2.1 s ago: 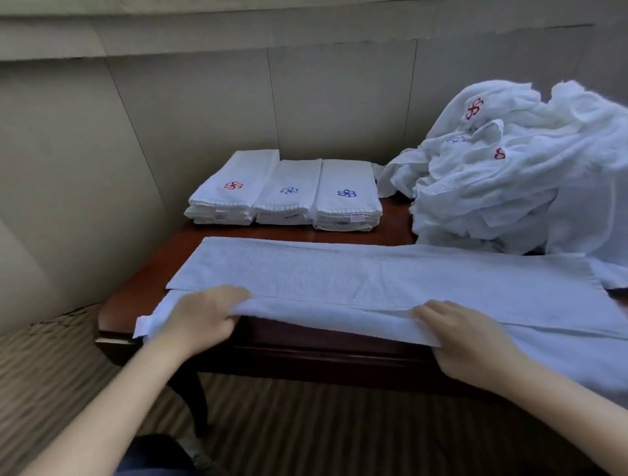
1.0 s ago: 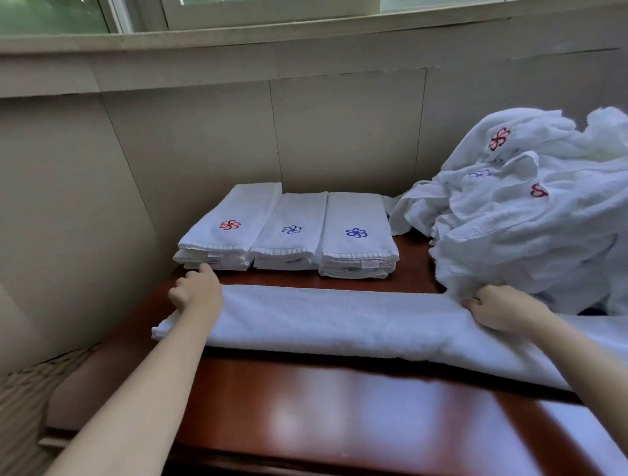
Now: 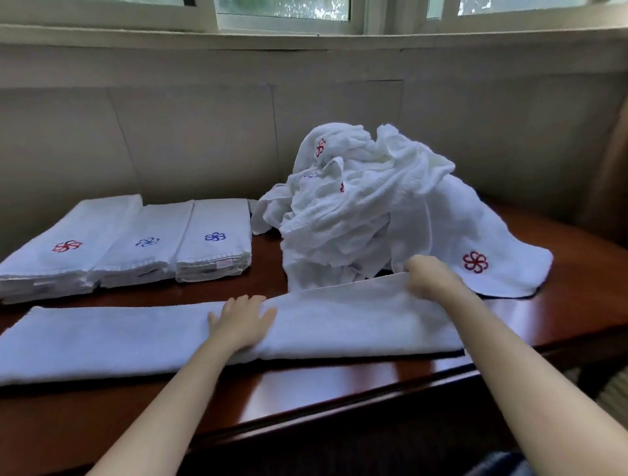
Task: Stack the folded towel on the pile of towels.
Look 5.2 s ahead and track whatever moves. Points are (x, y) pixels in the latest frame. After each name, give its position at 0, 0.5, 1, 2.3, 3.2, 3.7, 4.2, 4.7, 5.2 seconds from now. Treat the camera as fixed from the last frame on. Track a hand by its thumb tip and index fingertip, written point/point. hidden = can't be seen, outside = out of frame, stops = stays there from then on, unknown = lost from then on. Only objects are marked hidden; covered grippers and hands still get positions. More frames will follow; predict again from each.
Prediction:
white towel with red flower logo: (250, 329) (246, 333) (261, 331) (314, 314) (339, 322) (335, 321) (298, 327) (285, 353) (277, 372)
left hand: (270, 306)/(261, 295) (260, 301)/(254, 289) (23, 351)/outside (207, 319)/(217, 311) (258, 333)/(250, 313) (261, 314)/(244, 315) (206, 290)/(187, 280) (187, 307)/(140, 306) (213, 324)/(202, 292)
right hand: (419, 282)/(411, 284) (383, 283)/(380, 272) (224, 336)/(230, 307) (370, 278)/(369, 276) (420, 291)/(424, 287) (430, 274)/(423, 266) (359, 292)/(359, 277) (304, 323)/(320, 322) (270, 298)/(258, 298)

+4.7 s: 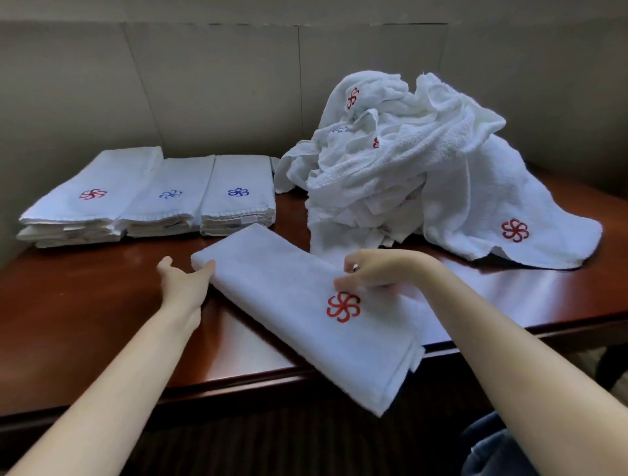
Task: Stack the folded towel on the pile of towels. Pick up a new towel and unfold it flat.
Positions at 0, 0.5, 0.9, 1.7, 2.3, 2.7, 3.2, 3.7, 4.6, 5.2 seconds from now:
white towel with red flower logo: (312, 309) (304, 327) (250, 286) (178, 181) (171, 178) stops
white towel with purple flower logo: (407, 155) (407, 155) (407, 155) (407, 155) (407, 155) (407, 155) (392, 164) (418, 132) (336, 237) (300, 266)
left hand: (214, 259)/(167, 256) (241, 276)/(228, 245) (197, 227)/(183, 188) (158, 186)/(145, 192) (167, 192)/(149, 180) (189, 196)/(190, 190) (323, 162)/(320, 163) (397, 170)/(398, 146) (176, 244)/(177, 247) (172, 259)/(182, 255)
right hand: (332, 281)/(348, 281) (299, 254)/(286, 254) (265, 246)/(253, 213) (202, 161)/(204, 157) (183, 175)/(194, 170) (222, 182)/(232, 174) (400, 136)/(399, 134) (384, 127)/(386, 141) (363, 264)/(372, 266) (319, 311)/(310, 309)

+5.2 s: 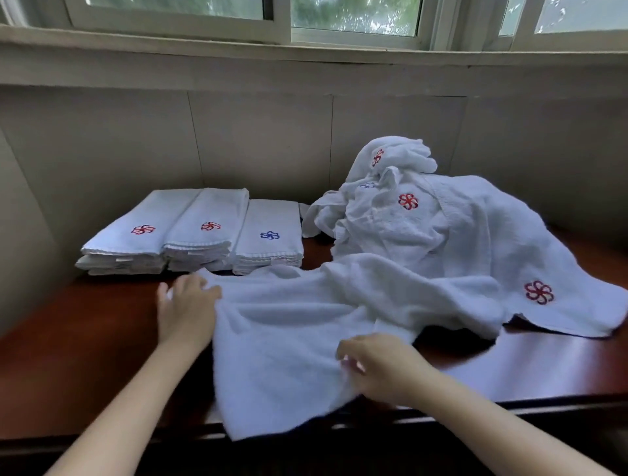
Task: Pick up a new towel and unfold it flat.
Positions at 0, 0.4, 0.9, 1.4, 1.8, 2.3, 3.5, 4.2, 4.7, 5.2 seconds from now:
white towel with purple flower logo: (329, 314) (325, 319) (327, 319) (328, 308) (299, 295) (300, 300) (302, 328) (297, 337) (321, 348) (321, 364)
left hand: (211, 297)/(220, 293) (297, 366)/(298, 343) (305, 411)/(319, 378) (202, 332)/(219, 320) (103, 277)/(119, 258) (104, 265)/(113, 250) (291, 321)/(278, 345) (363, 328)/(357, 295) (337, 307)/(312, 289) (138, 326)/(114, 334)
right hand: (344, 360)/(336, 357) (381, 341)/(388, 332) (409, 347)/(393, 326) (431, 311)/(428, 301) (422, 280)/(434, 294) (432, 270)/(433, 267) (511, 307)/(500, 289) (427, 310)/(422, 304) (467, 372)/(488, 395) (338, 325)/(343, 312)

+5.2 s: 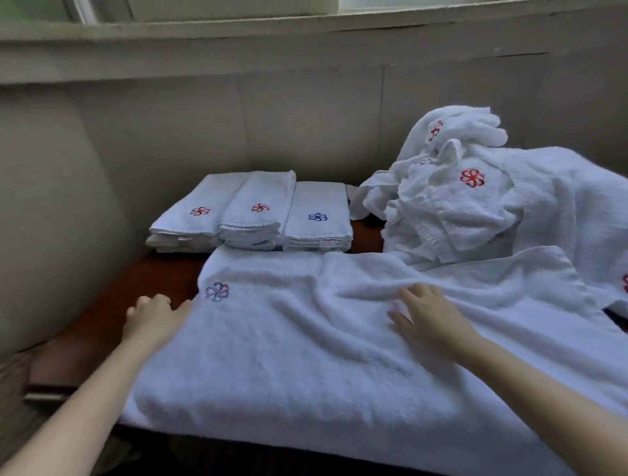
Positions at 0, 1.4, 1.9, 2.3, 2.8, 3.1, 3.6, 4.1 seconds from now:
white towel with purple flower logo: (368, 348) (346, 347) (348, 354) (346, 341) (340, 348) (329, 345) (334, 351) (336, 355)
left hand: (195, 301)/(175, 307) (238, 268)/(259, 250) (234, 273)/(233, 268) (200, 248)/(200, 244) (155, 292)/(143, 276) (136, 306)/(128, 282) (199, 302)/(207, 285) (373, 323)/(364, 294)
right hand: (388, 311)/(392, 297) (483, 296)/(484, 282) (498, 286)/(499, 284) (513, 265)/(514, 255) (406, 310)/(389, 297) (400, 306)/(390, 306) (414, 318)/(404, 312) (555, 321)/(531, 302)

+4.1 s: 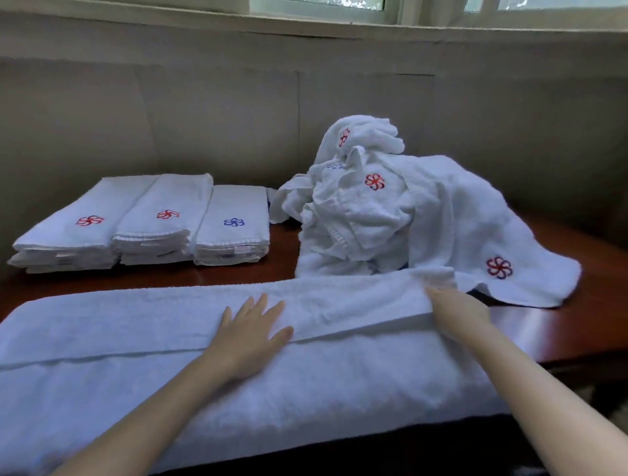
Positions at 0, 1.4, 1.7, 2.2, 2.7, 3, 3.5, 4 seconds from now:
white towel with purple flower logo: (255, 363) (269, 351) (259, 344) (244, 304) (256, 308) (268, 312) (246, 335) (270, 333)
left hand: (290, 325)/(283, 297) (190, 407)/(202, 347) (90, 413)/(107, 386) (42, 270)/(59, 268) (82, 286)/(80, 273) (191, 285)/(188, 278) (252, 299)/(257, 295) (291, 300)/(295, 282)
right hand: (444, 304)/(427, 290) (249, 430)/(248, 392) (287, 391)/(264, 371) (336, 277)/(342, 279) (323, 275)/(349, 284) (322, 279)/(347, 291) (390, 313)/(385, 308) (471, 299)/(476, 305)

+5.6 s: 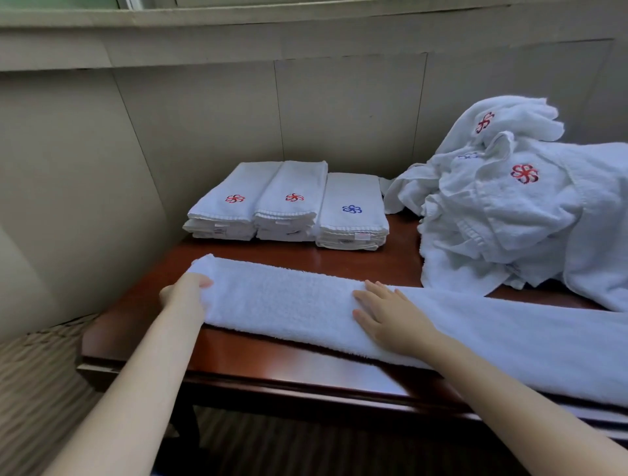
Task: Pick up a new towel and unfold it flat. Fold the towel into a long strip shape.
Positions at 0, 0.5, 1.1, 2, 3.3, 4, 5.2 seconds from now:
white towel with purple flower logo: (397, 322) (441, 333) (511, 331) (539, 341) (457, 332) (407, 347) (350, 198)
left hand: (209, 284)/(195, 288) (376, 305)/(389, 309) (399, 292)/(381, 289) (450, 315)/(421, 318) (363, 270)/(330, 257) (348, 309)/(350, 264) (330, 181)/(331, 182)
right hand: (354, 306)/(351, 289) (374, 298)/(370, 293) (607, 291)/outside outside (536, 325)/(523, 311) (422, 304)/(404, 280) (364, 190)/(369, 182)

